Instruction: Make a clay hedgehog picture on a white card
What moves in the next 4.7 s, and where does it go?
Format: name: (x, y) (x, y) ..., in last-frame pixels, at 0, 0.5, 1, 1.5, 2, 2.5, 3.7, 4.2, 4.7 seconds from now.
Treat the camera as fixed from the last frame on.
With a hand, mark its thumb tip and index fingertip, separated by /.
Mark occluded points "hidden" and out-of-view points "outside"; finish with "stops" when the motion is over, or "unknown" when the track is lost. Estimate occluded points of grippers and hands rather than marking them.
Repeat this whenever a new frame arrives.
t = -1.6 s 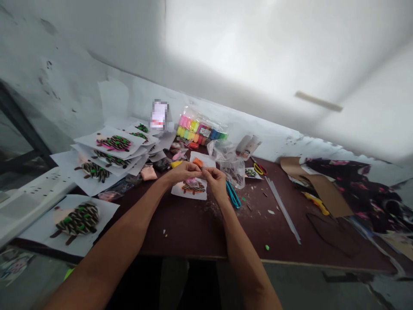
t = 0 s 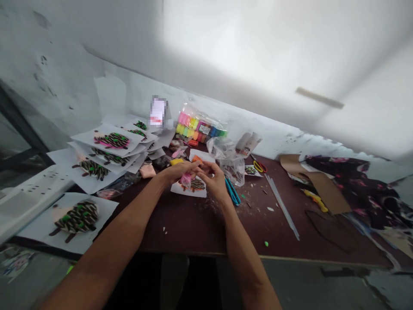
pink clay in clear plastic wrapper: (186, 180) (182, 172) (190, 176) (189, 178) (188, 177) (187, 176) (181, 169) stops
small pink clay piece: (196, 170) (204, 167) (202, 166) (201, 168) (200, 166) (198, 168) (203, 178) (200, 179) (200, 179)
left hand: (205, 161)/(191, 177) (199, 155)/(201, 168) (204, 167)/(201, 169) (205, 168)/(193, 174) (205, 161)/(196, 174) (203, 158)/(196, 172) (193, 156)/(192, 162) stops
right hand: (197, 172)/(202, 162) (202, 168)/(205, 162) (200, 168)/(201, 160) (201, 169)/(200, 169) (203, 167)/(204, 164) (200, 169)/(200, 168) (203, 179)/(202, 180) (200, 180)/(199, 180) (200, 180)/(199, 181)

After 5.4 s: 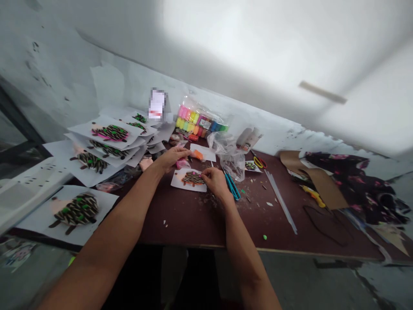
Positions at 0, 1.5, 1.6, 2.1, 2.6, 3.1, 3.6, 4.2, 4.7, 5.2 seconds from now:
pink clay in clear plastic wrapper: (182, 164) (198, 165) (198, 165) (198, 164) (197, 162) (198, 164) (197, 159) (185, 162) (191, 169) (186, 168)
left hand: (194, 152)/(194, 156) (199, 167)/(199, 161) (200, 168)/(198, 162) (201, 169)/(199, 163) (203, 167)/(197, 163) (203, 165)/(199, 163) (206, 165)/(201, 165) (197, 154)/(198, 157) (208, 164)/(202, 172) (202, 160)/(202, 160)
right hand: (202, 175)/(199, 177) (208, 170)/(204, 171) (208, 169)/(203, 169) (200, 168)/(199, 167) (201, 169)/(199, 167) (201, 167)/(202, 170) (203, 165)/(205, 169) (209, 161)/(206, 163) (204, 165)/(203, 166) (208, 162)/(210, 169)

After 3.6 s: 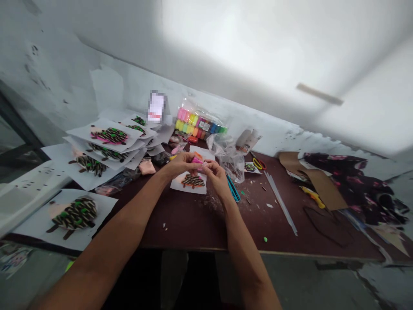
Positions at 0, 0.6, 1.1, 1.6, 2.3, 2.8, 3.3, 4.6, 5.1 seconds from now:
pink clay in clear plastic wrapper: (197, 161) (185, 164) (190, 172) (186, 170) (184, 168) (192, 174) (191, 174) hidden hidden
small pink clay piece: hidden (207, 164) (204, 166) (206, 164) (206, 165) (200, 167) (200, 168) (191, 177) hidden
left hand: (205, 167)/(201, 167) (196, 156)/(197, 159) (207, 166)/(201, 173) (201, 162)/(201, 162) (201, 154)/(193, 163) (204, 163)/(196, 172) (205, 168)/(198, 176) (195, 161)/(194, 165) (196, 162)/(194, 166)
right hand: (203, 167)/(204, 171) (208, 163)/(205, 165) (203, 167)/(203, 168) (208, 164)/(209, 171) (207, 165)/(209, 170) (200, 168)/(203, 168) (201, 169)/(201, 171) (189, 179)/(189, 180) (189, 178)/(187, 180)

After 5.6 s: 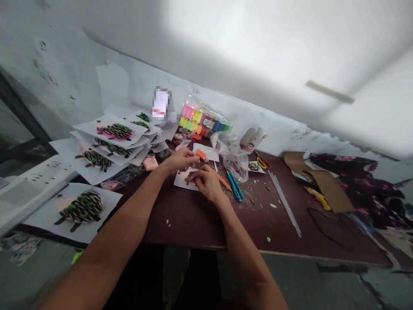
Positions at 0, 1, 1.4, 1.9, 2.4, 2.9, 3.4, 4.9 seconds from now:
left hand: (200, 159)/(198, 163) (204, 164)/(204, 159) (203, 162)/(200, 160) (204, 161)/(201, 161) (203, 160)/(202, 158) (203, 167)/(203, 161) (204, 166)/(203, 160) (208, 168)/(200, 169)
right hand: (197, 177)/(190, 177) (205, 165)/(203, 168) (212, 161)/(211, 167) (209, 165)/(209, 169) (211, 165)/(212, 165) (206, 167)/(205, 165) (206, 167)/(206, 169) (203, 167)/(202, 165)

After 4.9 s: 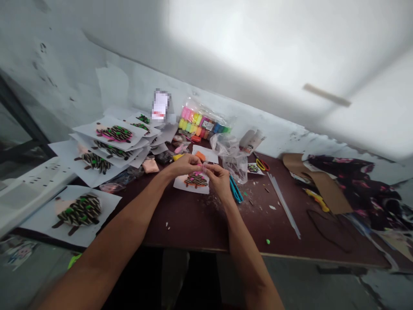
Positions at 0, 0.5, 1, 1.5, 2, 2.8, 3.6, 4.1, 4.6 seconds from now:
pink clay in clear plastic wrapper: (199, 167) (200, 169) (199, 157) (193, 175) (192, 175) (190, 172) (190, 176) (190, 174) (188, 178)
small pink clay piece: hidden hidden (218, 162) (208, 165) (206, 166) (212, 164) (207, 165) (204, 165) (202, 168)
left hand: (207, 170)/(200, 171) (206, 170)/(203, 166) (201, 156)/(197, 157) (209, 166)/(204, 171) (207, 166)/(202, 171) (206, 163)/(207, 167) (209, 166)/(201, 172) (210, 161)/(211, 171) (208, 163)/(206, 175)
right hand: (203, 169)/(202, 167) (203, 169)/(202, 169) (218, 161)/(217, 166) (209, 164)/(205, 163) (204, 167)/(203, 158) (213, 163)/(211, 173) (207, 166)/(204, 165) (202, 169)/(205, 160) (201, 171)/(204, 159)

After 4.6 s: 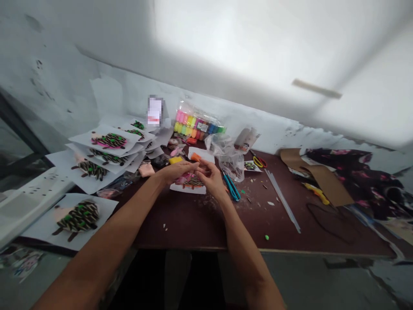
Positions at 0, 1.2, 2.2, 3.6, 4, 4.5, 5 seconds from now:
pink clay in clear plastic wrapper: (183, 179) (178, 175) (177, 175) (190, 174) (195, 167) (211, 166) (212, 167)
small pink clay piece: (196, 168) (198, 176) (197, 178) hidden hidden hidden hidden
left hand: (202, 163)/(201, 175) (195, 162)/(198, 165) (194, 162)/(197, 165) (197, 158)/(195, 165) (200, 167)/(196, 167) (185, 159)/(183, 160) (178, 163)/(181, 163)
right hand: (196, 171)/(198, 159) (199, 179)/(195, 179) (196, 179)/(194, 180) (189, 175)/(192, 177) (202, 169)/(201, 171) (219, 165)/(221, 162) (219, 169)/(217, 169)

